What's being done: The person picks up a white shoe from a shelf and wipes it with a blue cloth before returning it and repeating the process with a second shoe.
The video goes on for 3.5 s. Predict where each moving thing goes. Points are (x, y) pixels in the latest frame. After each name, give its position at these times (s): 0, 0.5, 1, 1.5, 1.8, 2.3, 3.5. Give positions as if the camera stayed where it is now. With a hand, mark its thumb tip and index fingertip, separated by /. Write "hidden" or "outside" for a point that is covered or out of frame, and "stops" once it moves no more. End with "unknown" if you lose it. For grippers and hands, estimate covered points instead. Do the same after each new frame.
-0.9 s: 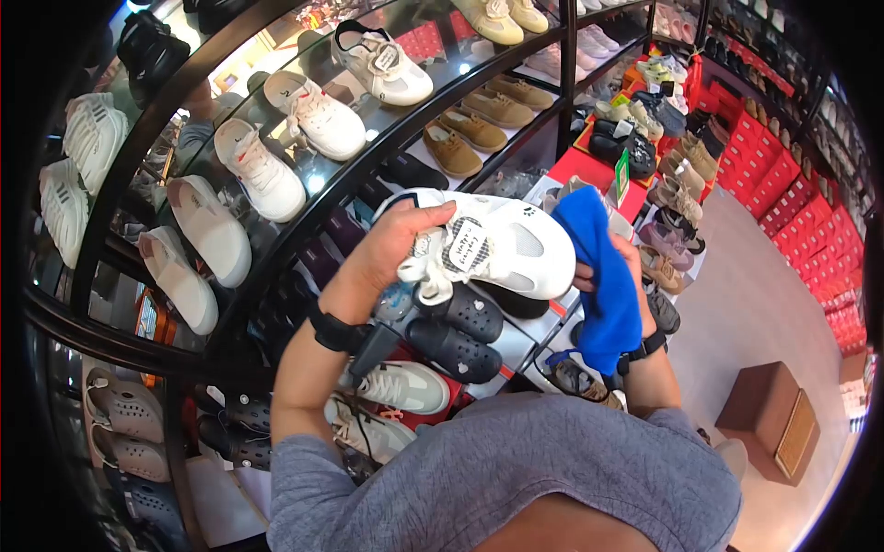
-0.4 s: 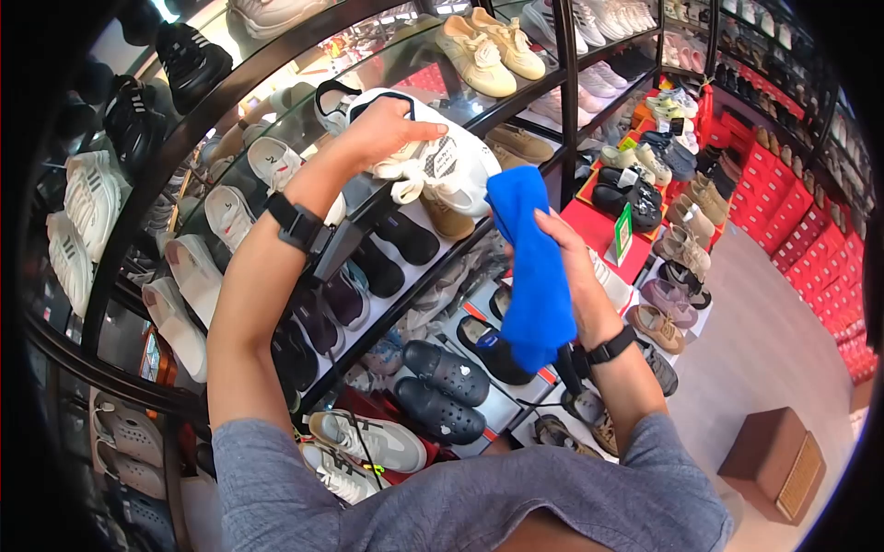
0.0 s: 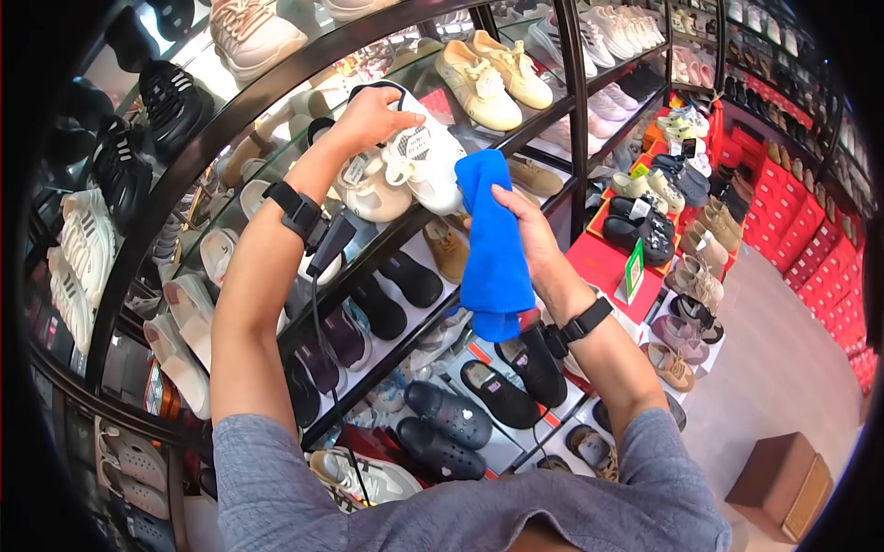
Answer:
white sneaker with black collar: (417, 150) (420, 126) (425, 130) (425, 139) stops
blue cloth: (493, 246) (461, 191) (452, 200) (524, 402) (525, 415) (384, 501) (438, 481)
left hand: (418, 121)/(407, 117) (422, 85)/(406, 76) (426, 94)/(414, 79) (514, 394)/(517, 374) (477, 424)/(481, 406) (392, 524)/(375, 484) (427, 472)/(429, 457)
right hand: (497, 185)/(483, 186) (463, 143)/(457, 147) (454, 160)/(463, 152) (528, 363)/(511, 354) (525, 373)/(516, 361) (379, 477)/(384, 453) (452, 454)/(448, 424)

